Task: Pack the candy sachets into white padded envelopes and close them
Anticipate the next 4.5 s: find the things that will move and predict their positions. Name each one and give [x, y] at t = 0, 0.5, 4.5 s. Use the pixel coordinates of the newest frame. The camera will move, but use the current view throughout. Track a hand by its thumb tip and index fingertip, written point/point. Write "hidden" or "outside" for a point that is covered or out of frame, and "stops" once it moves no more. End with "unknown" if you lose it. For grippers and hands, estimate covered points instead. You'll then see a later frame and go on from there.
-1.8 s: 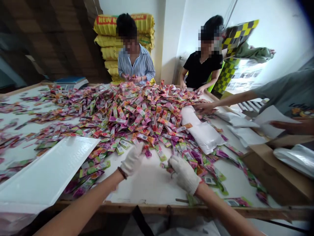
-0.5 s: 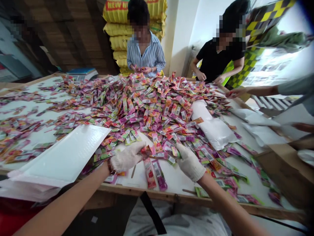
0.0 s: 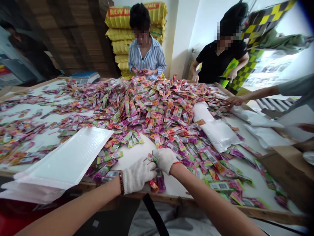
bunch of candy sachets: [155, 169] [160, 179] [158, 164]
left hand: [153, 178]/[154, 177] [158, 178]/[160, 174] [154, 153]/[154, 148]
right hand: [157, 161]/[156, 159] [156, 146]/[161, 142] [167, 175]/[163, 160]

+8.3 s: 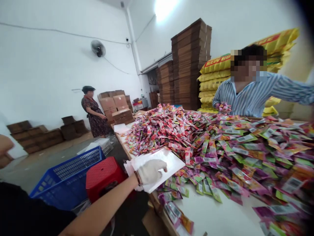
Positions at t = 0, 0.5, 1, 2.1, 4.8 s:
white padded envelope: [162, 167] [183, 170] [256, 234] [242, 216] [308, 211]
left hand: [163, 176]/[162, 173] [180, 188]/[185, 177] outside outside unknown

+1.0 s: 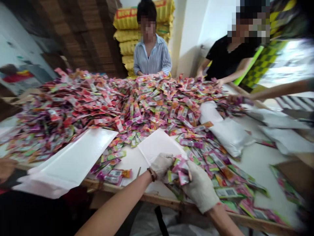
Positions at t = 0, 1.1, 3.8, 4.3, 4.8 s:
white padded envelope: [160, 149] [154, 145] [172, 123] [160, 156] [154, 143]
bunch of candy sachets: [180, 172] [173, 165] hidden hidden hidden
left hand: [180, 159]/[179, 166] [171, 152]/[172, 154] unknown
right hand: [182, 176]/[182, 169] [172, 171]/[172, 155] [192, 106]/[198, 107] [185, 173]/[181, 175] unknown

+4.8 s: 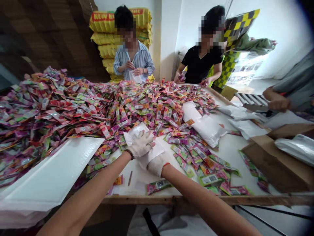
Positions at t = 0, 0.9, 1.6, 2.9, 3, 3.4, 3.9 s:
white padded envelope: [144, 146] [143, 148] [144, 148] [200, 112] [206, 108] stops
left hand: [152, 144]/[154, 138] [154, 150]/[156, 142] [157, 151]/[158, 142] [131, 129]/[123, 124] [135, 133]/[128, 127] [151, 159]/[150, 146] [148, 148]/[146, 148]

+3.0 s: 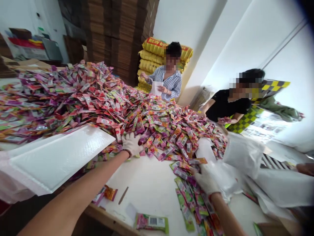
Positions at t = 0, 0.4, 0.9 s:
left hand: [146, 146]/[141, 136] [155, 183]/[158, 168] [154, 168]/[151, 167]

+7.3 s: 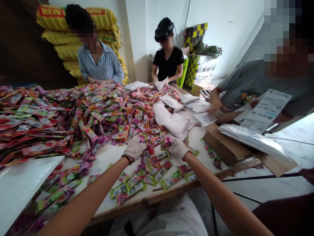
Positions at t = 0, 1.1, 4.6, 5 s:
white padded envelope: [24, 187] [24, 187] [85, 158] [74, 153]
bunch of candy sachets: hidden [146, 155] hidden [134, 154]
left hand: [147, 143]/[145, 140] [134, 159]/[134, 158] [127, 152]/[130, 159] [126, 149]/[127, 157]

